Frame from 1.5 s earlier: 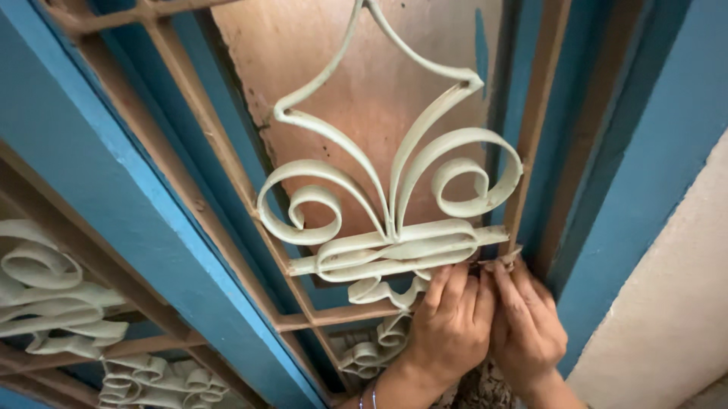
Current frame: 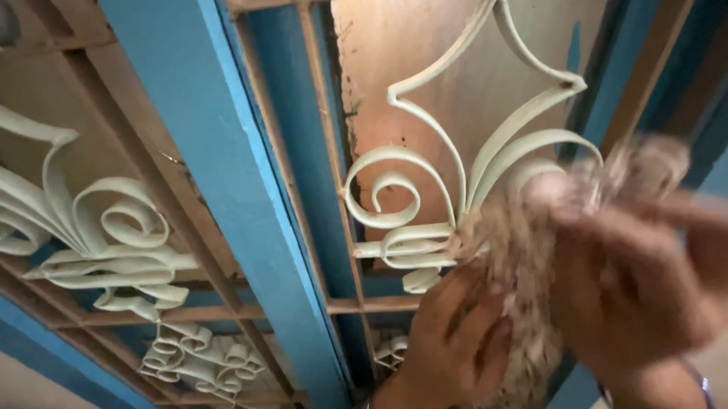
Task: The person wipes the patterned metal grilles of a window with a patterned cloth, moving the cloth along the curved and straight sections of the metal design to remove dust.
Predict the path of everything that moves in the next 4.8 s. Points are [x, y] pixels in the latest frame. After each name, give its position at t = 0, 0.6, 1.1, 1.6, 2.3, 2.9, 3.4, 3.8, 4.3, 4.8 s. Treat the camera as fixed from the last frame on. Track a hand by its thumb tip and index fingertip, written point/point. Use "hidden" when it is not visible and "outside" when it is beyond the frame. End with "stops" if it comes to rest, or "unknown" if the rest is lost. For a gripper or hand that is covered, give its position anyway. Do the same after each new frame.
brown floral patterned cloth: [532, 256] [485, 233] [477, 230] [478, 231] [480, 239] [422, 283] [432, 301] [438, 304] [420, 306] [421, 328]
left hand: [494, 320]/[488, 282] [450, 234]/[445, 183] [433, 226]/[435, 183] [437, 236]/[433, 195] [478, 296]/[468, 254] [403, 306]/[388, 286] [419, 332]/[406, 311] [436, 345]/[433, 328] [403, 332]/[400, 320] [387, 352]/[390, 339]
right hand: [562, 217]/[567, 211] [499, 126]/[461, 70] [512, 119]/[473, 88] [483, 111]/[452, 88] [481, 142]/[478, 130] [432, 295]/[421, 272] [425, 351]/[410, 331] [436, 297]/[438, 272] [411, 339]/[403, 307] [412, 346]/[416, 333]

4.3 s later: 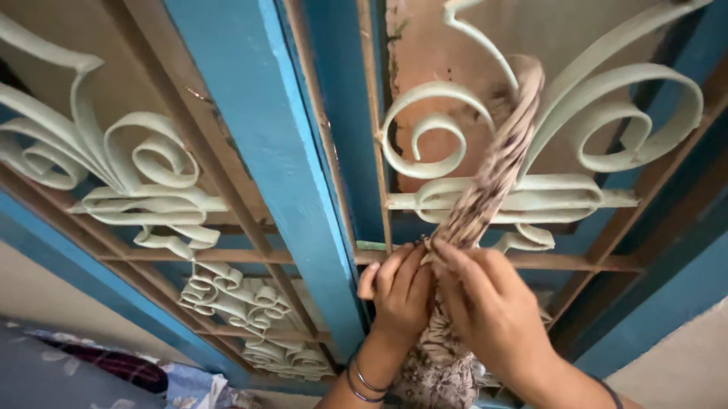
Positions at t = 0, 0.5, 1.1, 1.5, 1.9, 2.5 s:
brown floral patterned cloth: [455, 244] [450, 266] [429, 322] [448, 326] [437, 332] [508, 324]
left hand: [430, 270]/[428, 258] [411, 287]/[415, 275] [393, 310]/[382, 286] [439, 309]/[426, 278] [416, 298]/[405, 276] [499, 339]/[491, 311]
right hand: [445, 276]/[442, 243] [441, 283]/[448, 270] [432, 338]/[448, 323] [466, 332]/[471, 333] [454, 337]/[463, 334] [510, 325]/[517, 319]

